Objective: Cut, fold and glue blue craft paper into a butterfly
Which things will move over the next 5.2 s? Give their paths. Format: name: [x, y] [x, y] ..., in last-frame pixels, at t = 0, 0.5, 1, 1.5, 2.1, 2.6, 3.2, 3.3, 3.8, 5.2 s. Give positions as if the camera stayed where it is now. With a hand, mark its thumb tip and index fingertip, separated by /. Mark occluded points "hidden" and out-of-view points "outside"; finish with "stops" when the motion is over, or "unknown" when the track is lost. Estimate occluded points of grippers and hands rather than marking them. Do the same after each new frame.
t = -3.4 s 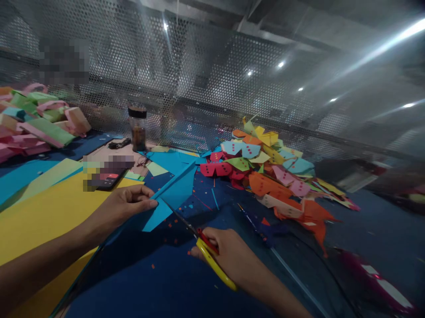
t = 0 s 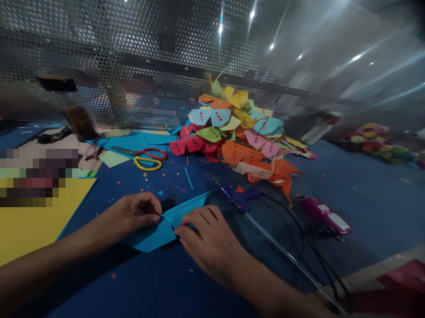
left hand: [164, 219]/[158, 216] [157, 218]/[162, 223] [153, 217]/[167, 222] [148, 222]/[167, 228] [161, 235]/[167, 234] [161, 235]/[169, 231] [164, 218]/[170, 224] [165, 219]/[169, 224] [166, 217]/[169, 223] [154, 229]/[168, 228]
right hand: [184, 234]/[178, 234] [180, 237]/[179, 236] [183, 237]/[175, 232] [178, 240]/[177, 234] [177, 240]/[179, 236] [180, 230]/[181, 235] [184, 228]/[183, 234] [184, 228]/[183, 234] [179, 227]/[183, 232] [184, 224]/[185, 232]

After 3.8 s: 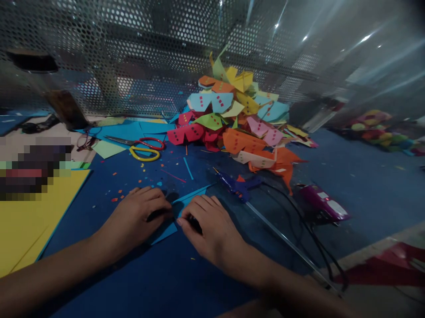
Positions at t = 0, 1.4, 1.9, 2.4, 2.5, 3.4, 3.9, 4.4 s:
left hand: [166, 208]/[170, 213] [154, 220]/[168, 218] [154, 219]/[171, 219] [154, 220]/[170, 220] [153, 220]/[170, 220] [151, 221]/[171, 219] stops

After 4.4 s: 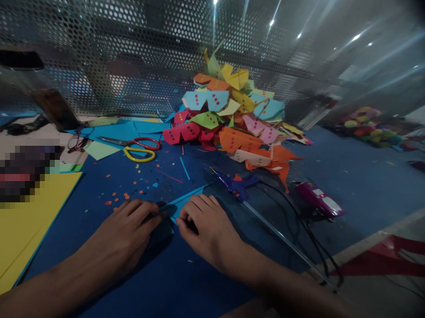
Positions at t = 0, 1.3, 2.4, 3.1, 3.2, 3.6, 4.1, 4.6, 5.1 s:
right hand: [182, 216]/[184, 223] [179, 219]/[173, 220] [187, 227]/[175, 229] [189, 226]/[176, 227] [190, 226]/[178, 229] [190, 227]/[171, 224] [185, 223]/[167, 218] [189, 225]/[180, 229] [192, 225]/[175, 225]

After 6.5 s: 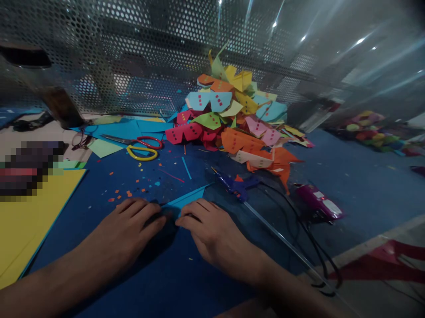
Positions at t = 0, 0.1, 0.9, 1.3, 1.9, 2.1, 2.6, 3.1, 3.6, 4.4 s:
folded blue craft paper: [170, 214] [170, 213] [172, 214] [170, 213] [171, 215] [172, 214] [171, 216] [168, 224] [165, 222] [163, 220]
left hand: [146, 223]/[167, 218] [147, 225]/[168, 219] [148, 222]/[165, 219] [146, 223]/[165, 218] [147, 222]/[166, 219] [148, 222]/[165, 220] [164, 236]/[168, 220] [150, 236]/[157, 236] [149, 233]/[153, 240] [152, 225]/[158, 229]
right hand: [190, 225]/[175, 227] [190, 226]/[176, 227] [194, 225]/[183, 230] [189, 222]/[170, 218] [193, 227]/[178, 230] [194, 227]/[182, 231] [189, 204]/[178, 195] [189, 212]/[189, 218] [173, 214]/[172, 216] [174, 214]/[168, 217]

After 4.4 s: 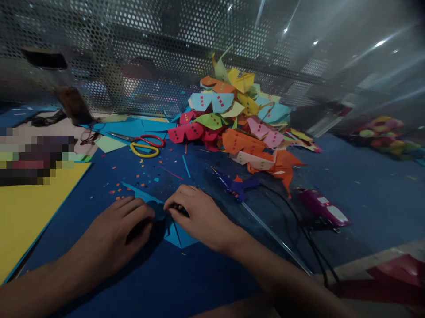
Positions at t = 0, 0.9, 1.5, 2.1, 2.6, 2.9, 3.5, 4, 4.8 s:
left hand: [149, 218]/[154, 222] [148, 225]/[158, 223] [147, 228]/[159, 223] [143, 233]/[158, 228] [143, 233]/[156, 230] [139, 230]/[155, 229] [139, 236]/[154, 233] [128, 240]/[154, 233] [128, 242]/[152, 237]

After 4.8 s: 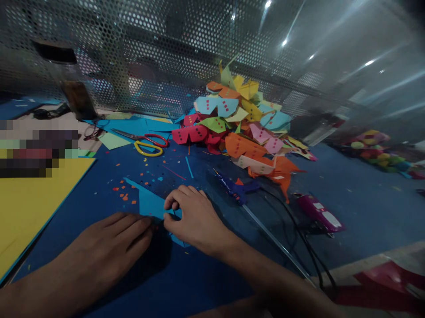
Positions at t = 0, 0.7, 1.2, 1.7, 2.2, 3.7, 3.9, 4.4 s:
left hand: [133, 239]/[155, 235] [133, 238]/[155, 235] [144, 241]/[166, 232] [147, 243]/[169, 232] [147, 243]/[167, 234] [141, 249]/[163, 238] [141, 252]/[163, 241] [138, 249]/[165, 239]
right hand: [169, 213]/[168, 210] [172, 212]/[167, 210] [173, 210]/[168, 210] [175, 210]/[167, 210] [172, 212]/[168, 209] [159, 218]/[167, 209] [157, 218]/[167, 208] [164, 215]/[167, 209]

